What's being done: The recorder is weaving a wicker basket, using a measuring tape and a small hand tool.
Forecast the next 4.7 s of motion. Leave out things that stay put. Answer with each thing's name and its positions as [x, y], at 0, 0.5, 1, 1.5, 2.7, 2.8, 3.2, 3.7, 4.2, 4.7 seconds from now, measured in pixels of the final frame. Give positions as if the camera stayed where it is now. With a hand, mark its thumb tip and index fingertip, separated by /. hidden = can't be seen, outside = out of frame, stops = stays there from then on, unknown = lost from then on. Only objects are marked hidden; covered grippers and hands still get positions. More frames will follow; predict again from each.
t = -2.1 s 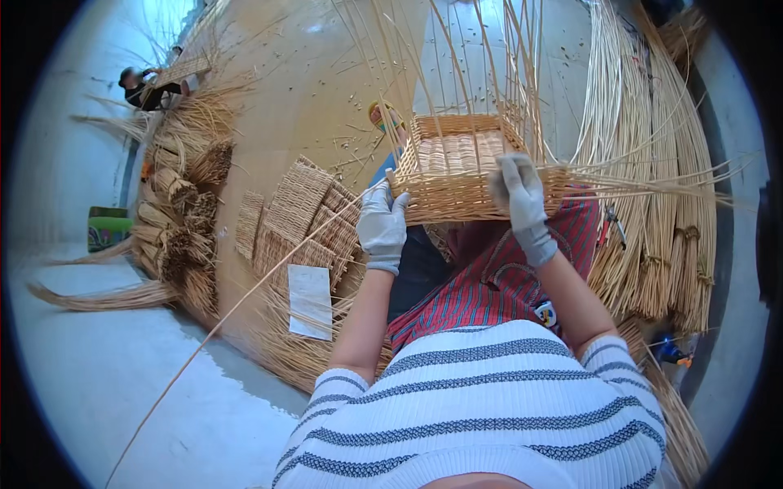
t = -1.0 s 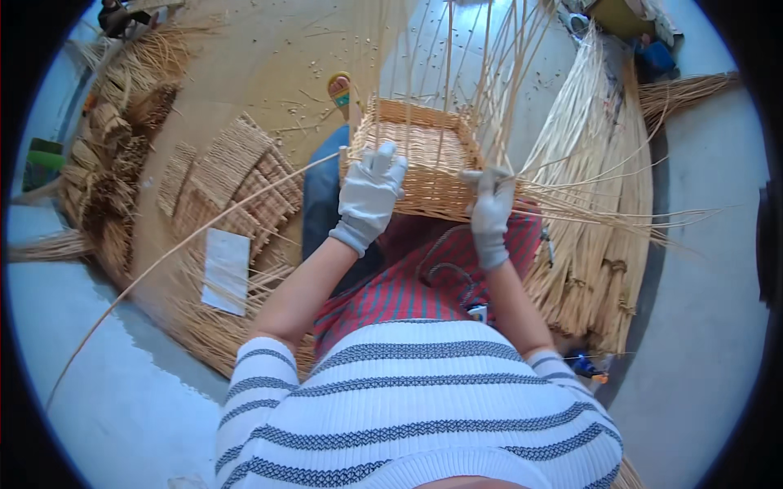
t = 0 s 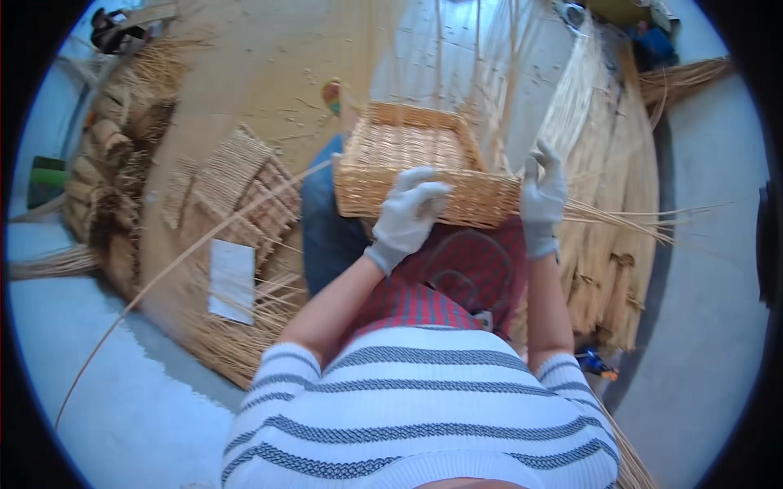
blue tape measure: [482, 319] [482, 319] [482, 319] [482, 319] [482, 319] [482, 319] [482, 319] [478, 311] [474, 271] [516, 201]
long wicker strand: [171, 263] [277, 264] [360, 130] [437, 187] [565, 212] [573, 214] [578, 220] hidden hidden hidden
left hand: [439, 205]/[444, 184] [346, 187]/[340, 159] [349, 173]/[345, 168] [342, 178]/[359, 163] [451, 192]/[465, 163] [474, 190]/[490, 167] [495, 187]/[499, 176] [466, 293]/[471, 288] [466, 256]/[467, 255] [368, 175]/[370, 182]
right hand: [528, 159]/[534, 146] [299, 256]/[294, 250] [388, 140]/[381, 130] [457, 166]/[447, 159] [557, 206]/[554, 194] [557, 210]/[564, 194] [503, 218]/[524, 187] [475, 320]/[470, 310] [474, 254]/[460, 246] [507, 195]/[496, 179]

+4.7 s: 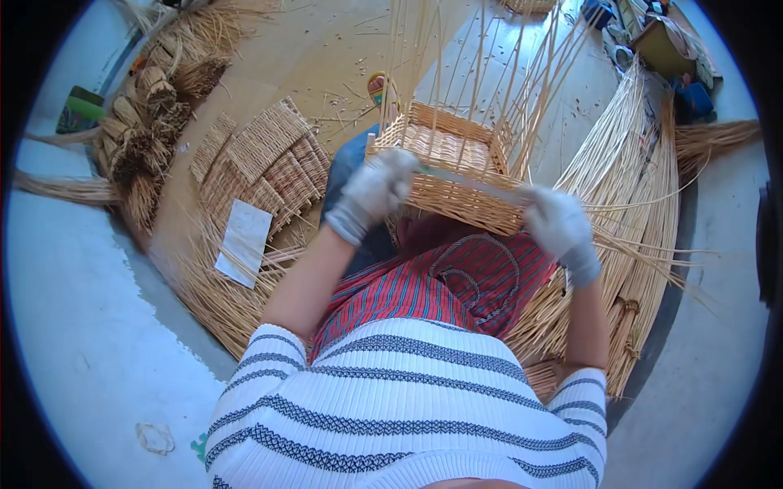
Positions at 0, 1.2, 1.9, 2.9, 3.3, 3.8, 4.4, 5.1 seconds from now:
blue tape measure: [541, 210] [570, 201] [543, 152] [540, 173] [540, 171] [562, 168] [557, 198] [557, 200]
left hand: [407, 157]/[408, 165] [367, 131]/[362, 142] [364, 89]/[383, 100] [386, 106]/[401, 140] [399, 115]/[404, 143] [351, 104]/[382, 118] [333, 132]/[372, 132] [356, 143]/[364, 137]
right hand: [533, 205]/[526, 189] [555, 198]/[561, 197] [562, 137]/[549, 137] [554, 159]/[539, 159] [556, 157]/[540, 156] [575, 155]/[560, 154] [550, 194]/[549, 193] [545, 195]/[549, 195]

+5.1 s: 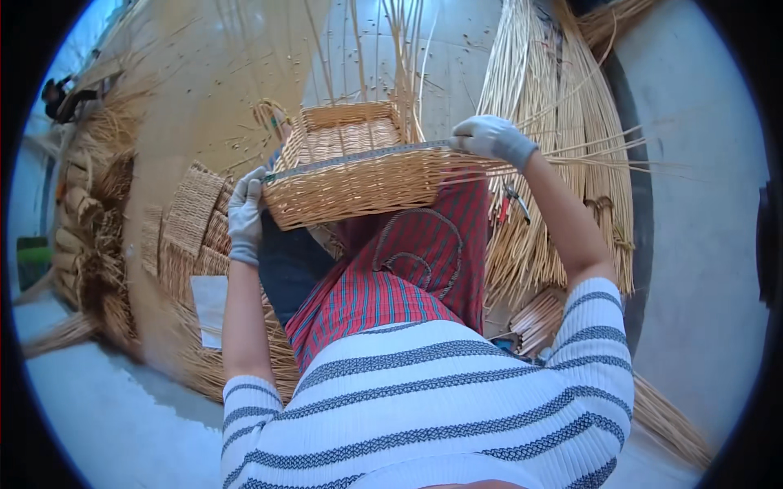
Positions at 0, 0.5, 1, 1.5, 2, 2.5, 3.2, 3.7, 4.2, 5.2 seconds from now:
rectangular wicker basket: [352, 167] [353, 167] [353, 167] [341, 135] [347, 143] [349, 142] [334, 112] [353, 129] [381, 126] [377, 128]
blue tape measure: [467, 141] [466, 143] [465, 130] [504, 213] [467, 124] [487, 148] [524, 143] [527, 115] [500, 113] [503, 112]
left hand: [256, 180]/[262, 171] [257, 179]/[261, 170] [263, 169]/[257, 159] [265, 117]/[251, 109] [407, 171]/[419, 102] [441, 125]/[437, 91] [175, 50]/[207, 49] [167, 122]/[200, 105] [251, 98]/[266, 92] [220, 112]/[237, 96]
right hand: [454, 142]/[461, 139] [454, 144]/[461, 140] [453, 126]/[454, 130] [519, 184]/[499, 189] [462, 94]/[461, 97] [488, 127]/[474, 130] [546, 131]/[529, 125] [540, 90]/[521, 95] [519, 93]/[503, 99] [515, 92]/[498, 101]

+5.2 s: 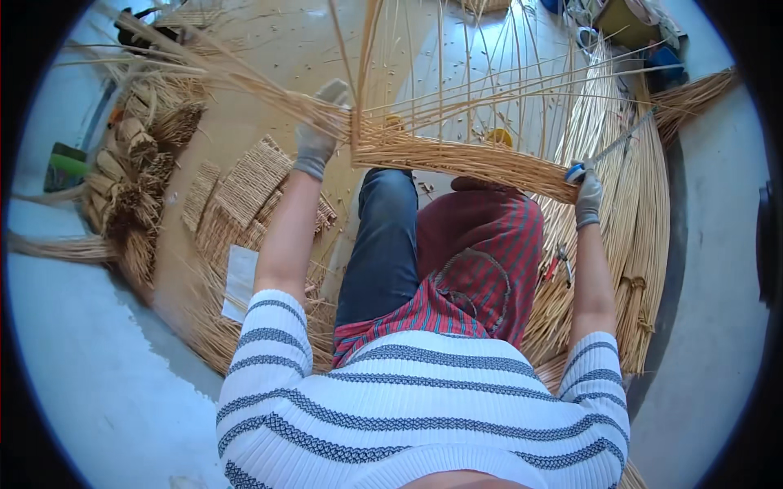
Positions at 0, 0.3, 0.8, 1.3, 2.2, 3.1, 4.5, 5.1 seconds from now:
rectangular wicker basket: [462, 159] [456, 146] [439, 111] [444, 131] [446, 143] stops
blue tape measure: [575, 174] [569, 176] [547, 189] [545, 179] [484, 186] [425, 132] [579, 158] [572, 165]
left hand: [321, 96]/[337, 85] [255, 93]/[280, 83] [232, 196]/[242, 191] [259, 160]/[266, 156] [268, 108]/[270, 103] [305, 131]/[309, 106] [318, 126]/[320, 122] [319, 133]/[329, 125]
right hand: [589, 158]/[572, 162] [582, 160]/[563, 161] [563, 174]/[544, 170] [558, 164]/[547, 160] [467, 172]/[468, 190] [403, 139]/[423, 134] [571, 154]/[570, 149] [567, 162]/[565, 156]

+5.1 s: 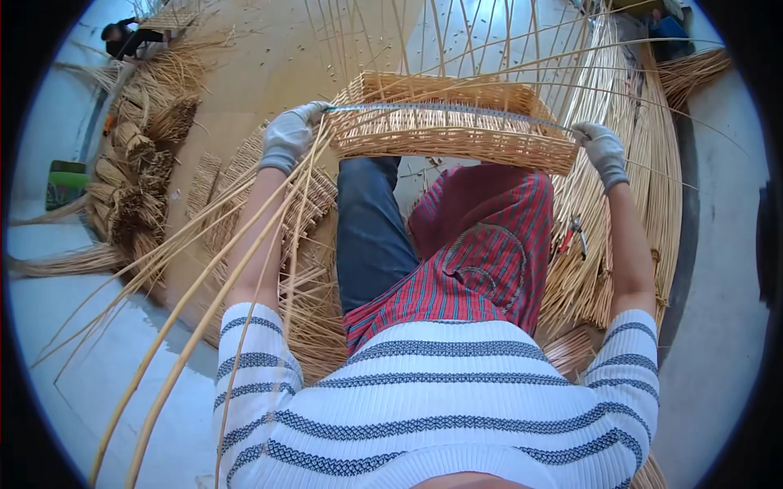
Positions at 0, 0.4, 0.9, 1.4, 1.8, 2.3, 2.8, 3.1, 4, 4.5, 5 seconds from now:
rectangular wicker basket: [450, 121] [450, 121] [450, 121] [450, 121] [450, 121] [447, 117] [452, 121] [455, 122] [460, 123] [466, 127] [454, 125]
blue tape measure: [584, 137] [581, 130] [595, 127] [592, 133] [591, 144] [507, 311] stops
long wicker strand: hidden hidden hidden hidden hidden hidden hidden hidden [362, 29] [360, 76] [399, 164]
left hand: [317, 118]/[327, 109] [317, 119]/[327, 107] [318, 112]/[320, 105] [316, 112]/[319, 104] [294, 106]/[288, 97] [334, 162]/[325, 137] [335, 160]/[325, 139] [344, 160]/[332, 142] [382, 128]/[352, 84] [373, 139]/[346, 115] [382, 127]/[381, 134]
right hand: [579, 133]/[576, 127] [574, 132]/[575, 124] [580, 120]/[582, 119] [583, 129]/[582, 126] [582, 140]/[584, 138] [471, 271]/[468, 256] [470, 106]/[451, 113] [485, 131]/[467, 146] [361, 52]/[362, 19] [375, 86]/[374, 86] [419, 165]/[412, 152]

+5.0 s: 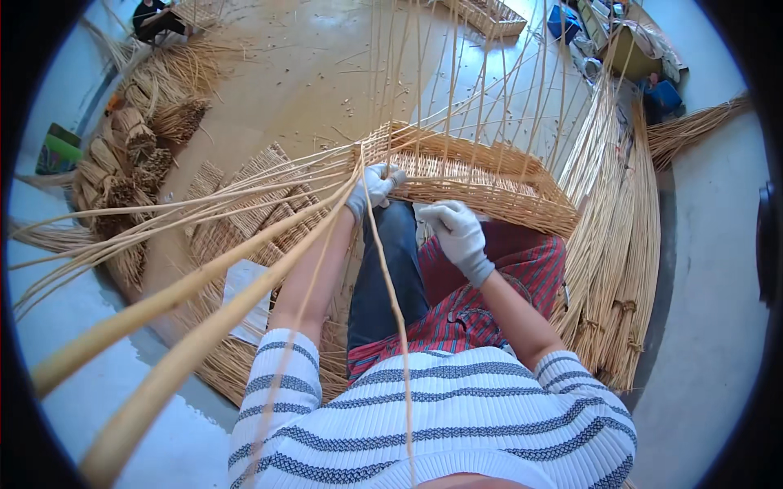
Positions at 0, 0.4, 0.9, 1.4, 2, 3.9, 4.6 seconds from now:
rectangular wicker basket: [465, 178] [470, 177] [465, 174] [468, 177] [465, 176] [449, 174] [443, 178]
long wicker strand: [422, 210] [424, 88] [484, 178] [537, 202] [574, 212] [598, 223] [612, 229]
left hand: [409, 172]/[403, 178] [402, 165]/[399, 178] [401, 164]/[388, 164] [453, 175]/[441, 184] [453, 162]/[444, 149] [543, 199]/[532, 193] [353, 124]/[344, 122]
right hand: [440, 214]/[436, 200] [431, 113]/[438, 81] [494, 178]/[494, 170] [513, 185]/[515, 180] [537, 198]/[534, 192] [549, 185]/[551, 192] [562, 185]/[567, 191]

